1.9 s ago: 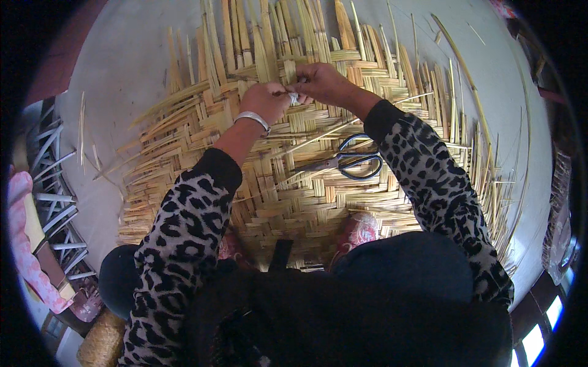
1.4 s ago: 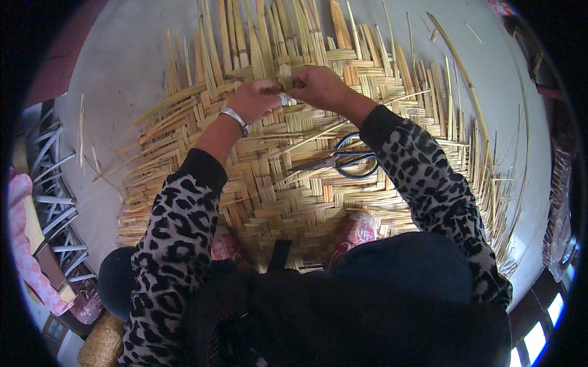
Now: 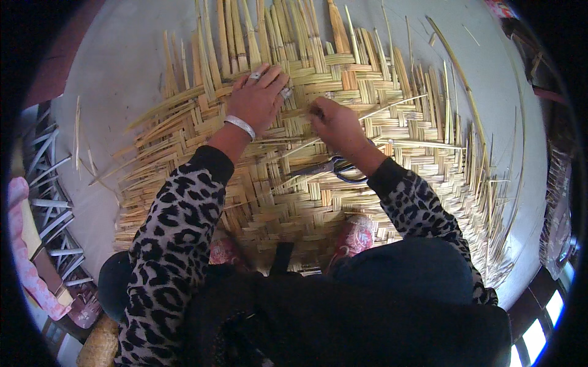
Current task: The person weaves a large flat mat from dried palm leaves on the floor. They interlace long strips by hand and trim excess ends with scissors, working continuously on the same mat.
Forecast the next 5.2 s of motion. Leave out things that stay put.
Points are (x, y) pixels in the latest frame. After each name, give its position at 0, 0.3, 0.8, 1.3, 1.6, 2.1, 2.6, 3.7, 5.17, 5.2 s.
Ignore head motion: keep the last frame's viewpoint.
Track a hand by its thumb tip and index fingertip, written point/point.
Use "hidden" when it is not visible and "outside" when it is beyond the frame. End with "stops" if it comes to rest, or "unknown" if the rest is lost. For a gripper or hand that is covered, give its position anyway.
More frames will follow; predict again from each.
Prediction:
black-handled scissors: (333, 166) (333, 166) (333, 166) (333, 166) (333, 166) (340, 168) (341, 173) (347, 191) stops
pale split palm leaf strip: (366, 116) (366, 116) (366, 116) (333, 146) (379, 134) (360, 95) (370, 143) (214, 168) (348, 23) (348, 17)
thin palm leaf strip: (400, 142) (400, 142) (400, 142) (376, 172) (392, 220) (344, 216) stops
left hand: (275, 96)/(285, 76) (277, 115)/(290, 93) (287, 148)/(290, 130) (288, 171)/(286, 158) (281, 167)/(279, 155) (259, 117)/(247, 111) (264, 195)/(258, 187) (314, 173)/(300, 163) (362, 123)/(360, 108) (361, 121)/(359, 106)
right hand: (310, 117)/(314, 109) (309, 143)/(303, 130) (320, 158)/(315, 150) (341, 192)/(334, 184) (347, 222)/(345, 215) (362, 162)/(358, 147) (362, 180)/(357, 168) (340, 175)/(335, 153) (350, 41)/(338, 53) (351, 39)/(338, 52)

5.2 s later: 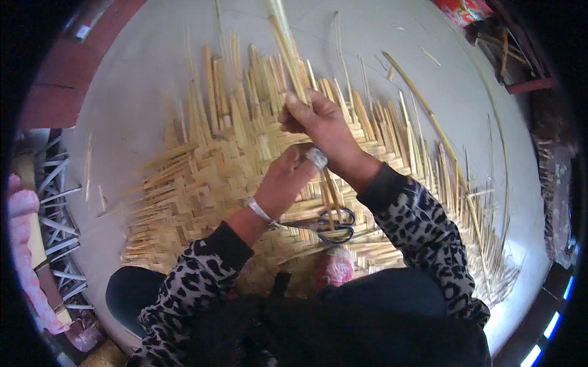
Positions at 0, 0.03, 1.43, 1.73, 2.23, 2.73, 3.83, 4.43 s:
black-handled scissors: (322, 225) (322, 225) (320, 225) (318, 221) (290, 115) (258, 97) (306, 160) (314, 160)
pale split palm leaf strip: (298, 83) (296, 77) (225, 66) (219, 64) (212, 49) (213, 49) (182, 93) (191, 64)
left hand: (314, 164)/(316, 152) (314, 163)/(315, 151) (232, 99)/(231, 105) (229, 89)/(227, 96) (219, 58)/(225, 59) (221, 55)/(223, 58) (187, 109)/(187, 118) (180, 116)/(187, 124)
right hand: (294, 101)/(289, 111) (294, 99)/(288, 110) (335, 234)/(328, 218) (333, 234)/(323, 214) (289, 137)/(298, 108) (260, 112)/(266, 93) (326, 185)/(319, 165) (348, 241)/(345, 231)

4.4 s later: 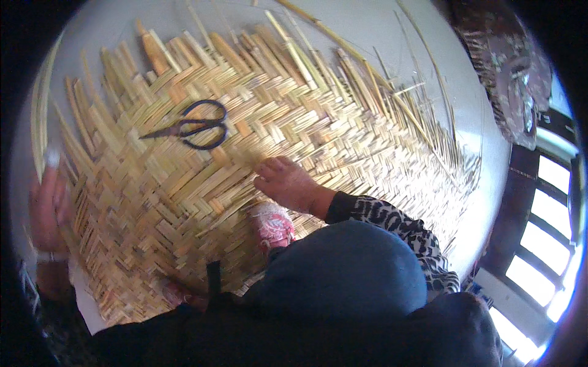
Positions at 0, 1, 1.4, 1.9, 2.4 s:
pale split palm leaf strip: (40, 115) hidden (118, 66) (132, 105) (156, 127)
thin palm leaf strip: (253, 198) (253, 198) (253, 198) (253, 198) (262, 218)
long tapered palm leaf strip: (367, 62) (389, 58) (357, 99) (248, 80) (248, 80)
left hand: (50, 168)/(61, 169) (68, 200)/(78, 202) (102, 193)/(100, 171) (110, 216)/(113, 227) (122, 236)/(120, 230)
right hand: (269, 193)/(261, 184) (337, 32)/(337, 24) (224, 115)/(223, 105) (244, 170)/(228, 159) (258, 255)/(245, 246)

